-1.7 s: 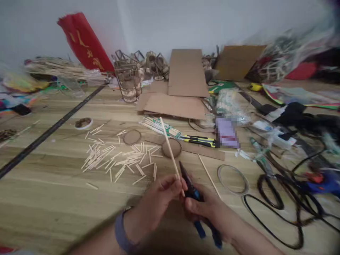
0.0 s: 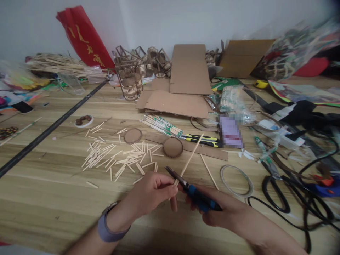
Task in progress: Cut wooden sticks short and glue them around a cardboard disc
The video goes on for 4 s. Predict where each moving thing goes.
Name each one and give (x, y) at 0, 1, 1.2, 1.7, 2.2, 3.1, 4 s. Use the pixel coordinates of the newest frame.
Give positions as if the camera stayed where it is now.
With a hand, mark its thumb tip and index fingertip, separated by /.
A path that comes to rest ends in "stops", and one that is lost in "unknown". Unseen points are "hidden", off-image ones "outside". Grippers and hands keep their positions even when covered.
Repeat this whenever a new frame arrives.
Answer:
blue-handled pliers: (194, 193) (194, 193) (194, 193) (192, 193) (192, 191) (192, 192) (195, 183)
thin wooden stick: (189, 163) (189, 163) (189, 163) (190, 162) (187, 163) (191, 162) (207, 175)
left hand: (179, 188)/(179, 206) (181, 188)/(180, 209) (181, 188)/(177, 209) (181, 186)/(172, 207) (180, 182)/(181, 194) (178, 182)/(179, 195) (179, 189)/(184, 194)
right hand: (208, 221)/(189, 205) (206, 218)/(186, 201) (205, 216)/(188, 202) (202, 216)/(182, 198) (205, 221)/(183, 199) (197, 211)/(180, 194) (192, 183)/(192, 185)

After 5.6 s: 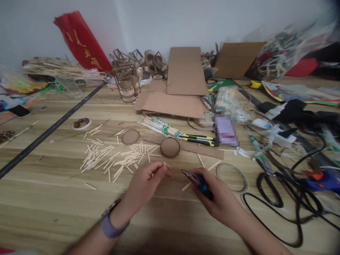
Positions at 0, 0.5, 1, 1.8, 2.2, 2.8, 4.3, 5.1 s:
blue-handled pliers: (200, 183) (192, 194) (191, 185) (194, 197) (192, 200) (192, 199) (191, 196) (190, 191)
thin wooden stick: (203, 174) (194, 176) (176, 167) (170, 165) (181, 176) (186, 177) (186, 176) (187, 172)
left hand: (166, 167)/(169, 172) (186, 197)/(188, 206) (185, 180)/(186, 188) (169, 179)/(170, 187) (177, 190)/(175, 204) (180, 197)/(180, 214) (182, 186)/(182, 202) (178, 183)/(180, 198)
right hand: (195, 186)/(188, 179) (191, 197)/(180, 179) (182, 191)/(182, 174) (189, 208)/(184, 206) (189, 216)/(188, 214) (192, 219)/(186, 212) (191, 218)/(181, 204) (184, 204)/(179, 198)

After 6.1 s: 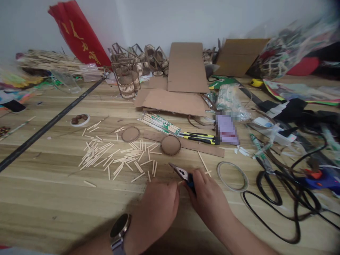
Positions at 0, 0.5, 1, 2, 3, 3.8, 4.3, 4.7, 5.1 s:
blue-handled pliers: (189, 180) (202, 177) (192, 190) (188, 184) (196, 190) (194, 191) (193, 191) (192, 189) (193, 188)
thin wooden stick: (195, 178) (196, 178) (185, 185) (178, 169) (184, 174) (187, 178) (187, 177) (188, 176) (186, 173)
left hand: (174, 187)/(175, 197) (174, 174)/(171, 187) (186, 187)/(188, 198) (185, 175)/(186, 182) (184, 186)/(186, 197) (186, 188)/(184, 203) (183, 188)/(178, 207) (181, 187)/(175, 206) (179, 183)/(178, 199)
right hand: (188, 179)/(189, 184) (193, 179)/(194, 182) (189, 192)/(179, 168) (181, 187)/(182, 167) (190, 200)/(188, 201) (188, 201)/(185, 203) (189, 201)/(185, 202) (188, 197)/(184, 199) (189, 200)/(183, 196)

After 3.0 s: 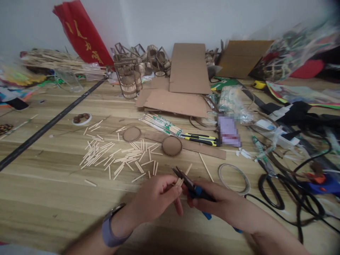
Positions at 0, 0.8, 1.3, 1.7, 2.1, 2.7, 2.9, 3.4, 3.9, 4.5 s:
blue-handled pliers: (197, 192) (195, 193) (194, 193) (193, 191) (194, 190) (192, 190) (193, 190) (192, 187) (196, 182) (195, 180)
thin wooden stick: (185, 176) (188, 179) (188, 179) (189, 178) (187, 175) (186, 177) (187, 177) (186, 174) (186, 184) (184, 184)
left hand: (185, 188)/(187, 199) (188, 190)/(185, 205) (184, 190)/(178, 209) (182, 189)/(175, 208) (180, 185)/(179, 201) (181, 185)/(174, 202) (181, 186)/(177, 200) (179, 182)/(174, 197) (179, 188)/(180, 196) (180, 187)/(178, 198)
right hand: (190, 202)/(189, 203) (189, 203)/(185, 205) (190, 203)/(186, 204) (189, 199)/(184, 201) (190, 203)/(184, 197) (187, 201)/(182, 200) (186, 199)/(181, 197) (187, 194)/(182, 194) (194, 182)/(191, 180) (190, 180)/(194, 186)

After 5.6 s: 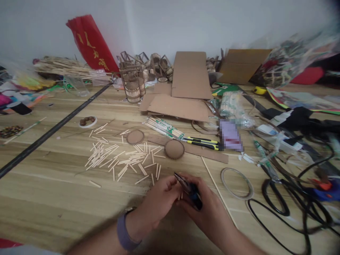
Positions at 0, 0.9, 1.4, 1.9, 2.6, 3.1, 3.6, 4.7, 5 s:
blue-handled pliers: (192, 192) (213, 174) (204, 178) (203, 179) (194, 189) (204, 184) (218, 176) (199, 199) (190, 194)
thin wooden stick: (218, 191) (227, 210) hidden hidden (217, 232) (216, 217) (204, 185) (179, 156) (174, 154)
left hand: (187, 186)/(186, 192) (159, 165)/(159, 171) (158, 161)/(159, 155) (188, 194)/(191, 192) (191, 203)/(197, 202) (189, 208)/(197, 205) (203, 202)/(207, 220) (186, 181)/(186, 195) (184, 178)/(183, 190)
right hand: (183, 200)/(183, 181) (213, 180)/(211, 172) (212, 184)/(209, 182) (213, 182)/(209, 182) (197, 195)/(195, 191) (204, 193)/(200, 192) (204, 172)/(205, 175) (187, 197)/(188, 200) (190, 208)/(179, 195)

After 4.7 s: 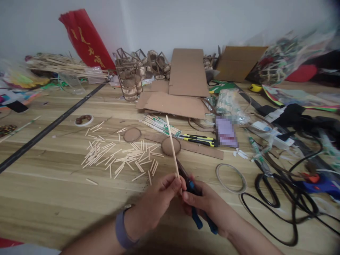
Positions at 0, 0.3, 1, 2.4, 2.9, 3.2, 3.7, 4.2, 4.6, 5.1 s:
blue-handled pliers: (193, 193) (185, 189) (196, 187) (194, 190) (193, 188) (194, 189) (192, 188) (192, 188) (192, 189) (201, 179)
thin wooden stick: (174, 152) (169, 150) (176, 146) (190, 161) (190, 159) (189, 160) (189, 162) (190, 161) (191, 162) (169, 139)
left hand: (181, 177)/(181, 190) (179, 174)/(178, 185) (177, 172)/(175, 184) (186, 187)/(185, 201) (184, 182)/(180, 193) (182, 180)/(183, 194) (183, 180)/(182, 194) (182, 177)/(183, 192) (182, 179)/(182, 192) (166, 161)/(168, 170)
right hand: (181, 192)/(183, 195) (184, 202)/(175, 190) (200, 200)/(184, 187) (201, 208)/(185, 198) (197, 203)/(186, 196) (199, 209)/(186, 196) (197, 207)/(185, 197) (198, 209)/(181, 192) (196, 206)/(184, 197) (194, 188)/(190, 184)

